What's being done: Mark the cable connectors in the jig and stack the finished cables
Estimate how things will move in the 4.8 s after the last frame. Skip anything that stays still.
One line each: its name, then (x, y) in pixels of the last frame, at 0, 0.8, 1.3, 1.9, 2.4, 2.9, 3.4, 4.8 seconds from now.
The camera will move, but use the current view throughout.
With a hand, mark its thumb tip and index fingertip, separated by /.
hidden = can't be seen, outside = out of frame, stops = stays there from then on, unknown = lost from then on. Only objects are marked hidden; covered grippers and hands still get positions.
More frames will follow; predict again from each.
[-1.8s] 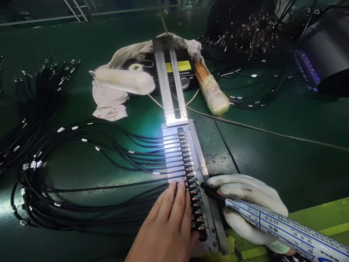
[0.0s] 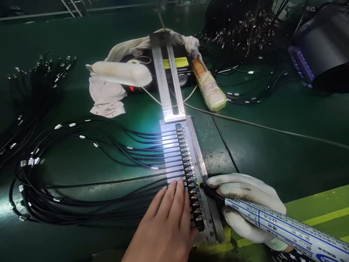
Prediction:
black marker pen with white and blue label: (274, 223) (271, 220) (277, 239) (275, 236) (276, 238) (274, 235) (291, 257) (284, 254)
left hand: (196, 224)/(191, 192) (197, 223)/(190, 193) (198, 229)/(193, 201) (197, 227)/(192, 199) (198, 228)/(193, 199) (199, 230)/(192, 200) (197, 237)/(195, 208) (196, 232)/(194, 206)
right hand: (224, 210)/(219, 196) (222, 206)/(217, 190) (229, 218)/(222, 204) (227, 216)/(220, 204) (228, 216)/(220, 205) (226, 213)/(219, 201) (240, 232)/(233, 220) (231, 227)/(224, 218)

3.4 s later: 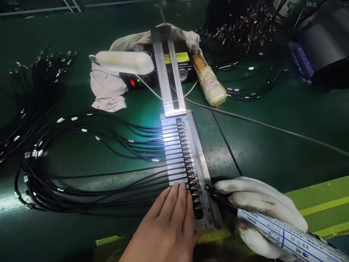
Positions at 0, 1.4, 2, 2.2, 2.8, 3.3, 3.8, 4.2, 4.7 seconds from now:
black marker pen with white and blue label: (284, 234) (278, 233) (274, 229) (275, 230) (280, 243) (282, 247) (282, 247) (281, 246) (278, 245)
left hand: (196, 223)/(194, 198) (196, 219)/(193, 195) (197, 220)/(193, 195) (197, 222)/(193, 196) (197, 225)/(196, 204) stops
right hand: (237, 216)/(231, 204) (229, 212)/(222, 203) (227, 209)/(220, 198) (228, 210)/(222, 199) (230, 217)/(224, 210) (235, 220)/(227, 213) (235, 220)/(227, 214) stops

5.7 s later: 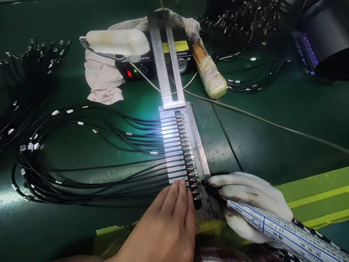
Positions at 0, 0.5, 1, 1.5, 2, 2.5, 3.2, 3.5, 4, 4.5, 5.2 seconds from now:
black marker pen with white and blue label: (275, 227) (286, 249) (286, 244) (289, 250) (288, 249) (285, 246) (286, 245) outside outside outside outside
left hand: (191, 218)/(195, 195) (193, 227)/(195, 202) (193, 223)/(195, 201) (193, 224)/(195, 200) (193, 224)/(195, 201) (192, 225)/(195, 200) (194, 227)/(195, 202) (193, 237)/(197, 210) (195, 234)/(196, 207) (195, 235)/(196, 207) (194, 240)/(199, 214)
right hand: (229, 204)/(223, 197) (234, 220)/(228, 213) (233, 216)/(226, 210) (235, 220)/(229, 214) (235, 218)/(228, 213) (232, 218)/(227, 210) (231, 217)/(226, 208) (239, 233)/(234, 223) (237, 231)/(230, 222) (235, 229)/(229, 219) (237, 231)/(231, 222)

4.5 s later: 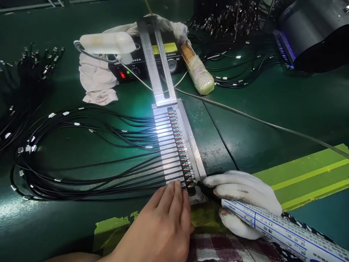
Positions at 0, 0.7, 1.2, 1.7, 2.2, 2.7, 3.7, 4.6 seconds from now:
black marker pen with white and blue label: (269, 225) (272, 228) (269, 224) (278, 240) (276, 239) (278, 242) (275, 237) (278, 241)
left hand: (189, 218)/(190, 194) (188, 222)/(193, 200) (188, 222)/(193, 199) (189, 223)/(192, 199) (189, 225)/(193, 200) (188, 223)/(192, 199) (191, 222)/(193, 199) (190, 221)/(191, 199)
right hand: (223, 206)/(216, 196) (224, 207)/(218, 200) (222, 204)/(216, 197) (232, 220)/(224, 210) (226, 216)/(220, 207) (228, 219)/(221, 210) (226, 214)/(219, 205) (229, 219)/(222, 210)

